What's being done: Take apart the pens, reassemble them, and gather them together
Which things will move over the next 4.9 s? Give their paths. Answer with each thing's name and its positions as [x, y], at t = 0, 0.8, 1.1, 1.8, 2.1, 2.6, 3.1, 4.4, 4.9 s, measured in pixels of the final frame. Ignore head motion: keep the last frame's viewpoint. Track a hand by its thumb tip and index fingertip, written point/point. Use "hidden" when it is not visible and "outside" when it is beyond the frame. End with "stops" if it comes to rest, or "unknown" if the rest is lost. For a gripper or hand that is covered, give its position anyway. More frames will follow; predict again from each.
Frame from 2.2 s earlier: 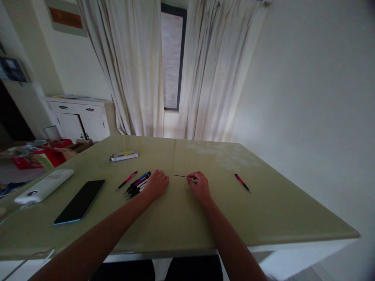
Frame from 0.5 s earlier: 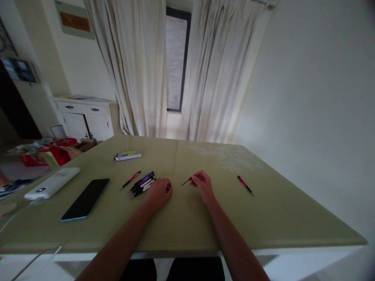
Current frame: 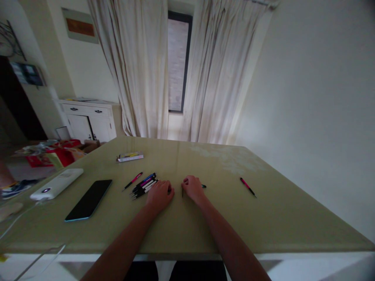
black pen grip section: [169, 190] [168, 188] [169, 188] [187, 185] [184, 182] [178, 177] [197, 179] [197, 190] [197, 190]
left hand: [172, 189]/[170, 191] [173, 187]/[169, 190] [172, 187]/[170, 190] [189, 184]/[189, 185] [194, 190]/[193, 190] [183, 175]/[183, 176] [191, 190]/[188, 188] [177, 175]/[177, 183] [177, 178]/[174, 187]
right hand: [184, 185]/[183, 184] [196, 187]/[193, 185] [199, 186]/[194, 185] [205, 184]/[201, 180] [206, 184]/[203, 180] [194, 175]/[192, 177] [201, 179]/[201, 180] [209, 179]/[209, 185] [210, 180]/[211, 187]

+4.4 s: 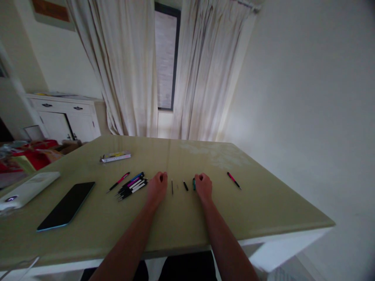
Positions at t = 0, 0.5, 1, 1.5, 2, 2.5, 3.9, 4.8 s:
thin ink refill: [172, 187] [172, 187] [172, 187] [172, 187] [172, 182] [168, 174] [172, 175] [192, 166]
tiny pen spring: [178, 187] [178, 187] [178, 187] [178, 187] hidden hidden [176, 179] hidden
left hand: [166, 172]/[166, 180] [166, 175]/[163, 185] [165, 172]/[158, 181] [163, 171]/[166, 179] [172, 186]/[170, 187] [165, 176]/[168, 175] [176, 178]/[176, 178] [181, 185]/[183, 184]
right hand: [198, 175]/[197, 181] [198, 176]/[200, 182] [198, 175]/[199, 182] [198, 175]/[199, 182] [177, 183]/[180, 183] [177, 181]/[175, 181] [174, 180]/[176, 180] [189, 170]/[189, 171]

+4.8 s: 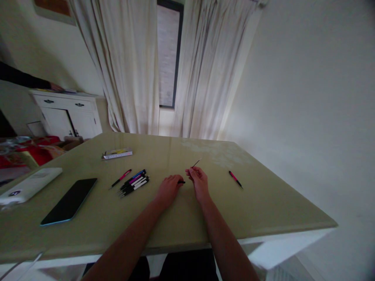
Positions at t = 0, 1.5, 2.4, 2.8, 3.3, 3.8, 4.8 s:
teal pen barrel: hidden hidden [195, 176] [194, 176] [192, 175] [188, 178] [186, 185]
black pen grip section: [181, 182] [173, 182] [174, 184] [175, 186] hidden hidden hidden
thin ink refill: [195, 165] [180, 180] [181, 180] [181, 183] [173, 176] [173, 178] [170, 175]
left hand: [182, 183]/[184, 182] [180, 182]/[180, 180] [180, 182]/[180, 182] [181, 185]/[181, 185] [170, 180]/[173, 184] [171, 180]/[173, 184] [168, 177]/[170, 182]
right hand: [191, 169]/[191, 169] [183, 175]/[182, 180] [194, 178]/[195, 172] [196, 170]/[194, 167] [195, 170]/[194, 168] [185, 179]/[184, 176] unknown

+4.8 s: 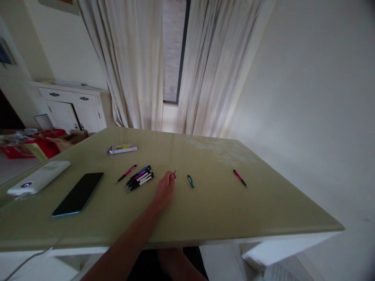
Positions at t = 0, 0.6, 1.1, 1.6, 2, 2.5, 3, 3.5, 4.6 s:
teal pen barrel: [190, 181] [190, 181] [190, 181] [190, 181] [190, 181] [192, 174] stops
left hand: [173, 174]/[175, 178] [172, 174]/[175, 178] [176, 178]/[178, 180] [187, 171]/[189, 169] [186, 173]/[186, 173] [189, 178]/[188, 174] [191, 181]/[191, 182] [189, 179]/[189, 180] [175, 177]/[177, 174]

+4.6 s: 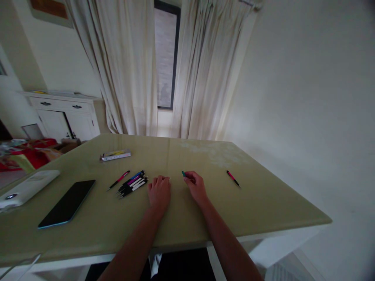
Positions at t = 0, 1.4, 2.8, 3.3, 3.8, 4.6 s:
teal pen barrel: [187, 176] [184, 183] stops
black pen grip section: hidden [172, 184] [171, 174] stops
left hand: [169, 181]/[171, 178] [180, 183]/[178, 184] [174, 173]/[173, 173] [175, 175]/[175, 173] [176, 175]/[175, 173] [179, 178]/[176, 175]
right hand: [184, 177]/[184, 175] [185, 184]/[179, 182] [179, 181]/[179, 180] stops

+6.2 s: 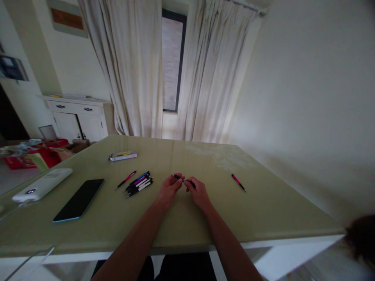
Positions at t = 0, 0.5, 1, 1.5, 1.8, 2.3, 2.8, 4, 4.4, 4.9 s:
teal pen barrel: [188, 182] [185, 183] [183, 182] [184, 182] [185, 182] [184, 181] [185, 181] [185, 183] [195, 175] [197, 176]
black pen grip section: [178, 177] [180, 178] [179, 178] [179, 177] [180, 179] [179, 176] [179, 176] [180, 179] [185, 176] [187, 177]
left hand: [183, 180]/[181, 175] [177, 174]/[179, 173] [176, 173]/[176, 174] [177, 173]/[177, 173] [177, 173]/[177, 173] [176, 173]/[177, 172] [176, 173]/[177, 172] [177, 173]/[178, 173] [182, 176]/[181, 175] [184, 178]/[183, 176]
right hand: [186, 180]/[185, 185] [187, 179]/[185, 189] [186, 180]/[185, 188] [186, 180]/[185, 187] [187, 179]/[185, 187] [185, 181]/[185, 185] [185, 181]/[185, 186] [186, 179]/[185, 186] [204, 171]/[196, 173] [205, 171]/[198, 173]

